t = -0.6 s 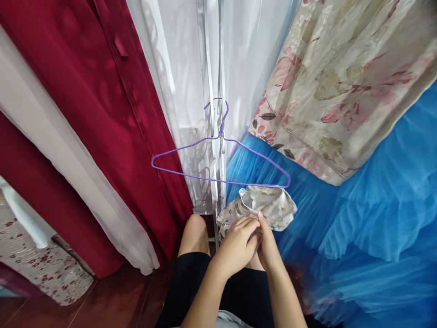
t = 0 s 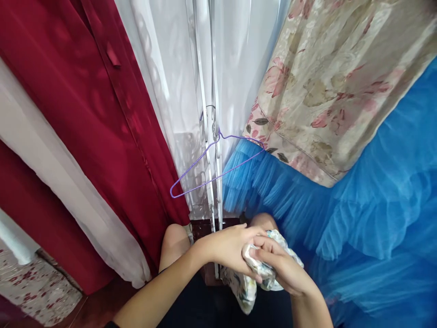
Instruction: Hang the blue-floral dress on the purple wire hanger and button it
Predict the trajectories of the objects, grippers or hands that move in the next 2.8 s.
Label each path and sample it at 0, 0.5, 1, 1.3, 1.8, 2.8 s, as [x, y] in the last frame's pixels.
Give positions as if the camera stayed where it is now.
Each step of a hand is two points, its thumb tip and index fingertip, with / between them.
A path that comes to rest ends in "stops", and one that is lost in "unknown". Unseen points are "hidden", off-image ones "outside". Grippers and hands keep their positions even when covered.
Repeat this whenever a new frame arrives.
blue-floral white dress: [263, 267] [235, 255] [204, 213] [203, 215] [213, 218] [226, 211]
left hand: [264, 283]/[274, 242] [195, 236]/[190, 234] [171, 184]/[168, 188] [167, 187]/[162, 191] [194, 170]/[193, 164] [195, 166]/[198, 168]
right hand: [250, 248]/[249, 252] [262, 248]/[258, 243] [239, 178]/[234, 175] [236, 185]/[235, 187] [243, 189]/[236, 185] [271, 170]/[281, 143]

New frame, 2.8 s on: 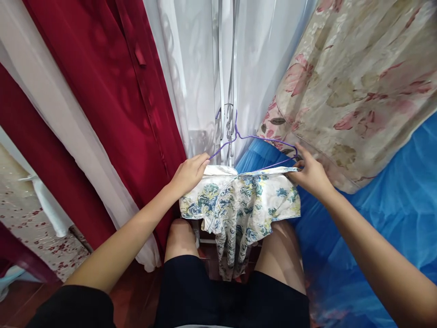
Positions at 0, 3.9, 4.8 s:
blue-floral white dress: [236, 208] [205, 205] [207, 199]
purple wire hanger: [239, 153] [218, 154] [217, 155]
left hand: [208, 162]/[210, 164] [180, 238]/[195, 220] [210, 226]/[202, 216]
right hand: [285, 171]/[297, 144] [242, 216]/[243, 214] [226, 221]/[230, 220]

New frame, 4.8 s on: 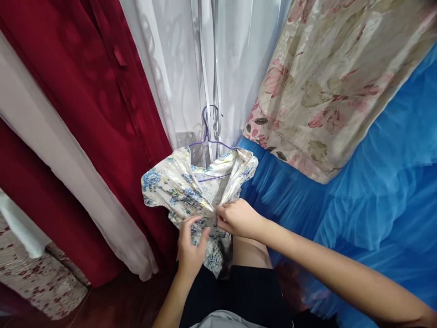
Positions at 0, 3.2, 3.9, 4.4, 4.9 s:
blue-floral white dress: [198, 200] [248, 241] [222, 210] [211, 194] [219, 198]
left hand: [202, 228]/[194, 218] [220, 240]/[214, 241] [183, 218]/[183, 211] [156, 164]/[157, 161] [172, 145]/[169, 151]
right hand: [219, 220]/[222, 220] [278, 212]/[278, 215] [238, 156]/[240, 161] [239, 156]/[235, 157] [262, 158]/[255, 168]

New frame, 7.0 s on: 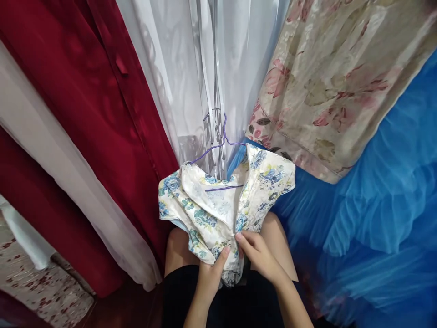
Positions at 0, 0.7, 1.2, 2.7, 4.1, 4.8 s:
blue-floral white dress: [224, 211] [222, 213] [221, 213] [223, 206] [237, 207] [250, 204]
left hand: [225, 246]/[214, 228] [233, 252]/[227, 233] [195, 237]/[188, 230] [229, 256]/[228, 261] [186, 208]/[184, 206] [245, 227]/[246, 228]
right hand: [241, 229]/[245, 248] [242, 236]/[249, 254] [238, 241]/[247, 260] [232, 161]/[224, 170] [248, 214]/[243, 223] [250, 217]/[258, 207]

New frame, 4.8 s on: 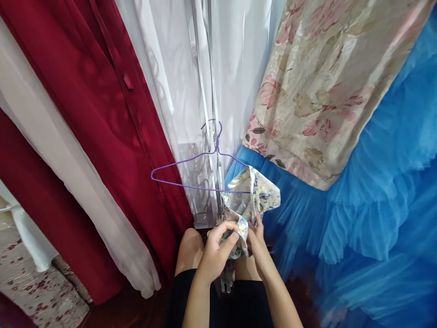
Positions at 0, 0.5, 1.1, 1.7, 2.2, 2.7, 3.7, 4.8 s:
blue-floral white dress: [244, 210] [257, 243] [236, 248] [210, 219] [210, 219] [215, 220] [223, 208] hidden
purple wire hanger: [215, 169] [215, 169] [215, 169] [215, 169] [215, 169] [221, 164] [217, 159] hidden
left hand: [237, 231]/[239, 233] [240, 235]/[247, 236] [190, 235]/[189, 232] [162, 197]/[169, 189] [154, 197]/[156, 185] [190, 167]/[190, 156] [170, 180]/[174, 178] unknown
right hand: [245, 222]/[255, 212] [232, 254]/[224, 254] [248, 228]/[252, 232] [235, 186]/[227, 182] [238, 192]/[231, 193] [248, 200]/[235, 182] [272, 168]/[259, 178] unknown

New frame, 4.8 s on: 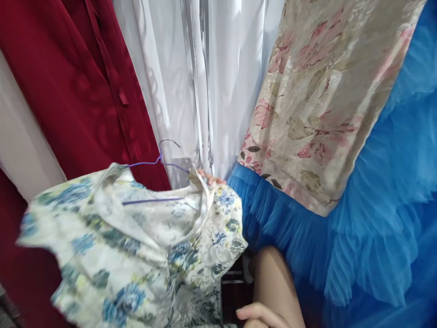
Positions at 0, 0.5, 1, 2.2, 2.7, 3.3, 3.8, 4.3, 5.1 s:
blue-floral white dress: hidden hidden [194, 245] [201, 247] [206, 239] [201, 248] [203, 230] [224, 241] [232, 301]

